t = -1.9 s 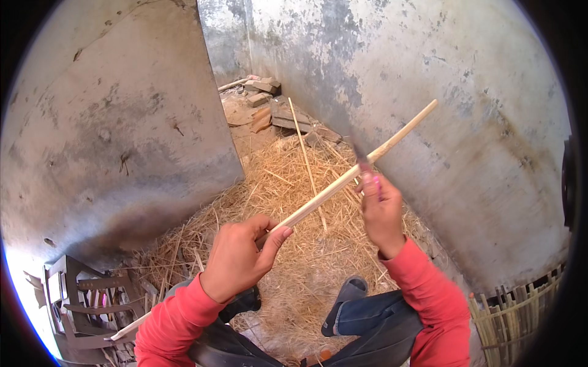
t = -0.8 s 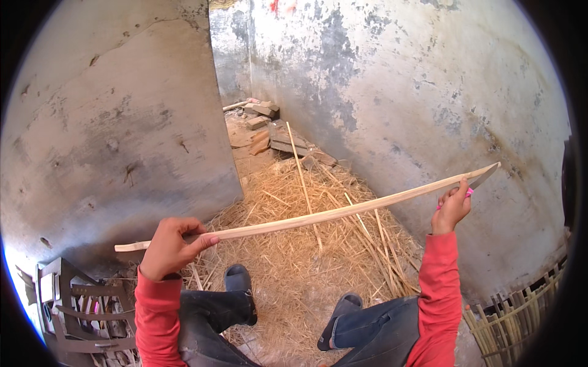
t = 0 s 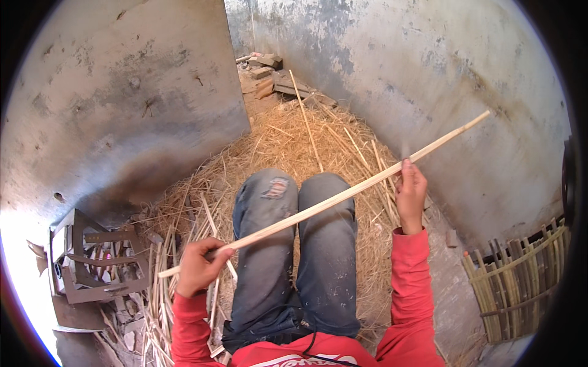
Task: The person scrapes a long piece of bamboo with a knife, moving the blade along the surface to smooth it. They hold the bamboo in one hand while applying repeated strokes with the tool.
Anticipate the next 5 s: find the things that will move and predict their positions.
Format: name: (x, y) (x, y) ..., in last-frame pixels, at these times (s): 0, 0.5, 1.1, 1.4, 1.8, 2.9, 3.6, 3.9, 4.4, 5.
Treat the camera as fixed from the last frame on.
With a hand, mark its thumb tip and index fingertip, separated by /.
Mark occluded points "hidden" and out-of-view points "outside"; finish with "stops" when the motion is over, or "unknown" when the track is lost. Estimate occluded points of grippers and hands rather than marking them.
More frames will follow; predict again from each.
long pale bamboo strip: (322, 206) (329, 210) (332, 207) (328, 214) (341, 200) (343, 197) (346, 203) (347, 207) (348, 205) (347, 164)
knife with pink handle: (424, 158) (347, 209) (345, 206) (354, 196) (370, 175) (321, 241) (319, 258) (344, 241) (361, 209) (370, 201)
left hand: (231, 251)/(226, 252) (257, 256)/(248, 253) (274, 269)/(270, 264) (269, 279)/(263, 263) (252, 293)/(244, 300) (288, 278)/(282, 282) (292, 273)/(287, 277) (293, 274)/(287, 277) (274, 287)/(273, 300) (285, 261)/(284, 276)
right hand: (409, 160)/(399, 172) (349, 207)/(353, 227) (345, 208)/(352, 225) (356, 199)/(363, 216) (371, 176)/(372, 195) (326, 241)/(339, 254) (327, 252)/(339, 268) (345, 241)/(356, 259) (366, 214)/(367, 214) (371, 204)/(372, 185)

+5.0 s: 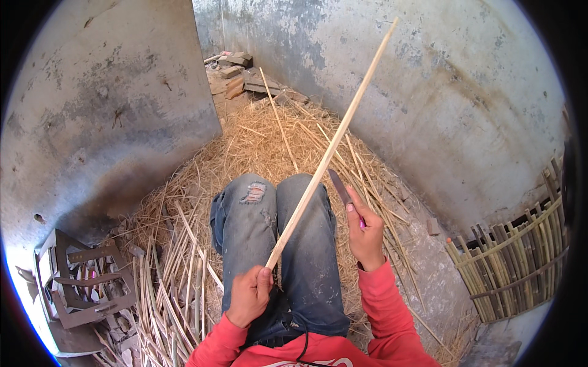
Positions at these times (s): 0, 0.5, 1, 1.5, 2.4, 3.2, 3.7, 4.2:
long pale bamboo strip: (323, 165) (300, 170) (306, 174) (317, 177) (318, 181) stops
knife with pink handle: (349, 202) (336, 214) (325, 185) (346, 177) (323, 204) (322, 210) (320, 219) (334, 184)
left hand: (269, 269)/(269, 282) (227, 256)/(232, 260) (221, 270)/(229, 279) (229, 270)/(228, 285) stops
right hand: (351, 204)/(351, 186) (331, 208)/(331, 191) (327, 191)/(324, 173) (347, 183)/(348, 167) (327, 207)/(325, 190) (327, 216)/(325, 199) (318, 229)/(314, 212) (339, 193)/(339, 174)

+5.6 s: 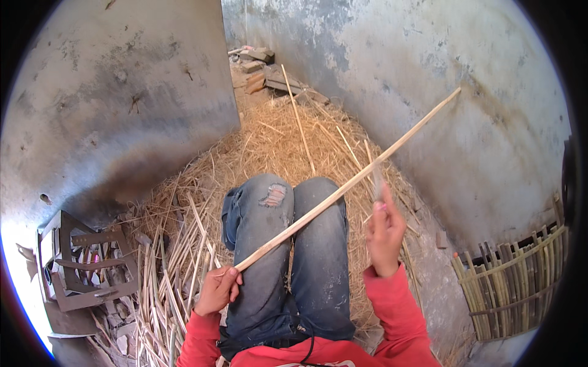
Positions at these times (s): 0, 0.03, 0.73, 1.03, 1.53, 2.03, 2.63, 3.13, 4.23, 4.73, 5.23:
long pale bamboo strip: (343, 190) (344, 189) (342, 134) (338, 106) (230, 239) (282, 261) (284, 267) (286, 269) (290, 271) stops
knife with pink handle: (379, 193) (386, 187) (377, 195) (396, 193) (355, 196) (362, 213) (335, 232) (341, 209) (327, 222) (330, 218) (332, 205)
left hand: (233, 268)/(238, 285) (233, 268)/(240, 285) (313, 287)/(314, 286) (306, 261)/(301, 246) (271, 242)/(265, 232) (286, 257)/(286, 275) (290, 262)/(288, 279) (290, 266)/(287, 283) (289, 272)/(291, 290) stops
right hand: (368, 209)/(363, 211) (382, 196)/(378, 200) (326, 196)/(355, 204) (347, 213)/(379, 205) (353, 224)/(359, 212) (357, 220)/(363, 212) (331, 242)/(345, 246) (334, 222)/(348, 232) (327, 226)/(341, 231) (329, 225)/(341, 228) (335, 200)/(346, 212)

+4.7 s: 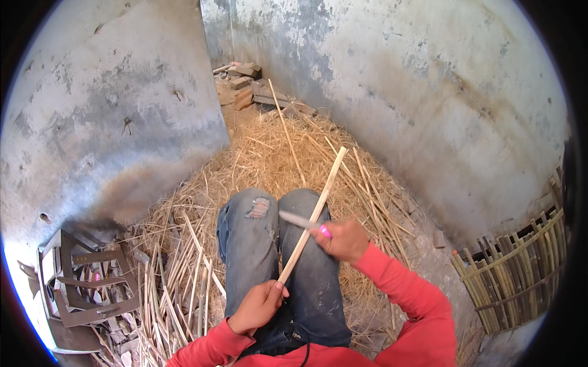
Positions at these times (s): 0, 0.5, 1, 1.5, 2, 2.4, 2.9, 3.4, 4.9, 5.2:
long pale bamboo strip: (280, 283) (281, 283) (280, 283) (282, 284) (283, 283) (283, 286) (283, 286) (282, 282) (297, 270) (297, 272)
knife with pink handle: (315, 226) (316, 213) (322, 219) (336, 194) (338, 180) (330, 204) (335, 188) (334, 196) (323, 212) (327, 209)
left hand: (280, 284)/(286, 297) (279, 285)/(286, 298) (277, 283)/(283, 298) (281, 289)/(287, 303) (281, 287)/(287, 302) (281, 290)/(288, 301) (282, 290)/(285, 298) (278, 285)/(286, 295) (297, 265)/(305, 277) (295, 267)/(303, 279)
right hand: (313, 233)/(327, 235) (318, 209)/(331, 219) (323, 222)/(332, 226) (334, 201)/(345, 215) (333, 185)/(346, 198) (330, 204)/(341, 213) (330, 199)/(342, 210) (336, 198)/(340, 212) (319, 219)/(335, 222) (322, 213)/(335, 218)

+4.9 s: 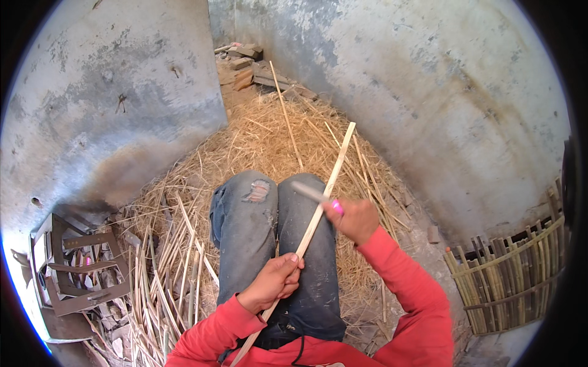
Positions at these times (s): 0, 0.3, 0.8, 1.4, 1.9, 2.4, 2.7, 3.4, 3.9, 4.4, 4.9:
long pale bamboo strip: (296, 260) (296, 262) (297, 261) (294, 262) (292, 263) (300, 257) (288, 256) (273, 254) (275, 252) stops
knife with pink handle: (326, 200) (330, 197) (343, 180) (317, 222) (346, 163) (352, 169) (375, 152) (340, 201) (364, 175) (329, 213) (355, 185)
right hand: (322, 207)/(338, 212) (325, 201)/(337, 207) (343, 181)/(355, 197) (316, 228)/(333, 226) (341, 169)/(353, 178) (327, 176)/(346, 186) (359, 149)/(366, 161) (344, 201)/(348, 219) (357, 185)/(359, 206) (335, 211)/(340, 226) (358, 191)/(358, 211)

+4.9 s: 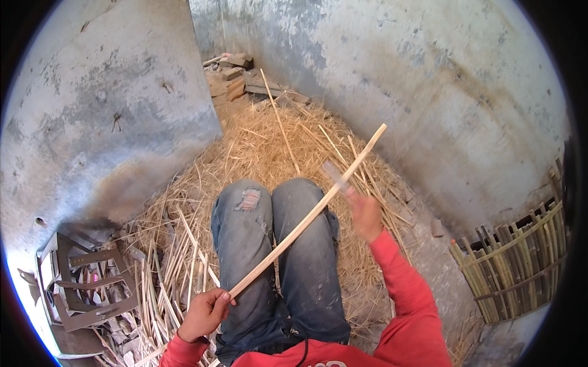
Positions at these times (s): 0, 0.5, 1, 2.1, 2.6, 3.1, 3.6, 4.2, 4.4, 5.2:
long pale bamboo strip: (274, 255) (274, 252) (273, 249) (273, 250) (274, 245) (274, 243) (270, 239) (277, 235) (282, 234) (285, 230)
knife with pink handle: (345, 186) (355, 176) (336, 194) (341, 185) (333, 187) (351, 179) (341, 183) (335, 192) (358, 167) (353, 173)
left hand: (227, 294)/(231, 305) (228, 289)/(233, 301) (226, 287)/(231, 298) (233, 281)/(237, 292) (241, 274)/(244, 284) (204, 304)/(201, 298) (182, 303)/(180, 302) (192, 300)/(191, 299) (203, 300)/(200, 298) (211, 296)/(208, 294)
right hand: (348, 192)/(352, 211) (358, 178)/(357, 202) (344, 194)/(346, 214) (338, 193)/(338, 208) (335, 187)/(337, 211) (353, 181)/(351, 185) (352, 180)/(351, 166) (341, 189)/(339, 173) (361, 171)/(361, 158) (352, 175)/(351, 159)

